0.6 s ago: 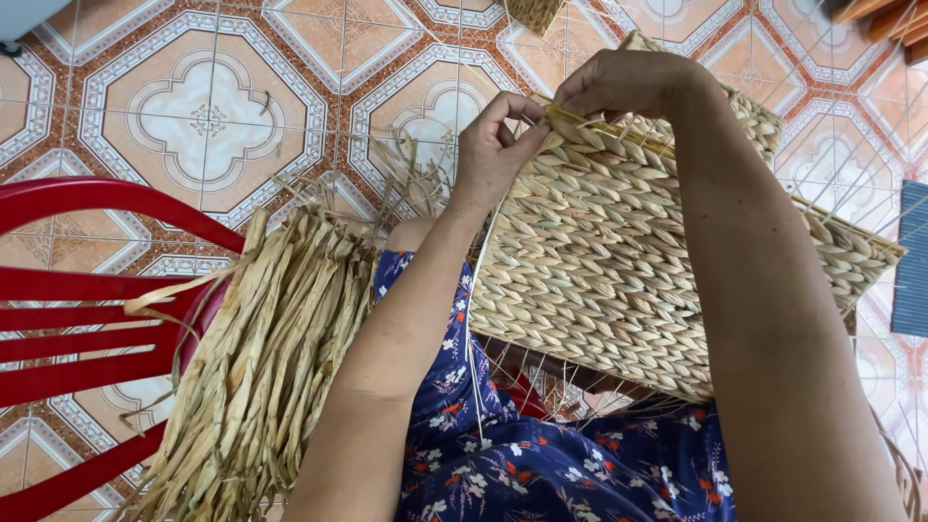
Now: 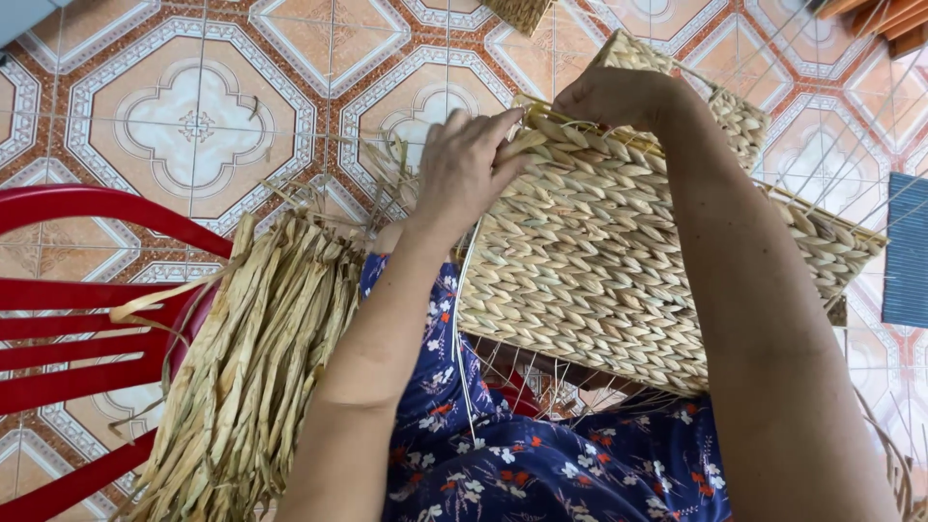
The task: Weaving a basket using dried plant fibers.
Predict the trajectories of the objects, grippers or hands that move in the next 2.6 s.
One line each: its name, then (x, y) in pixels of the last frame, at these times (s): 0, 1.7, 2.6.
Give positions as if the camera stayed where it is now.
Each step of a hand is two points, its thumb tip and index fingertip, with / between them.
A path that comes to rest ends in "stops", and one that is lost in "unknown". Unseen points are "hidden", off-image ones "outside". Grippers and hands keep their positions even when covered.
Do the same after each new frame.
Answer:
dried plant fiber strand: (528, 139) (529, 108) (554, 59)
left hand: (536, 164)/(519, 114) (519, 114)/(528, 110) (544, 122)/(549, 121)
right hand: (561, 112)/(561, 129) (549, 107)/(543, 98) (581, 6)/(588, 27)

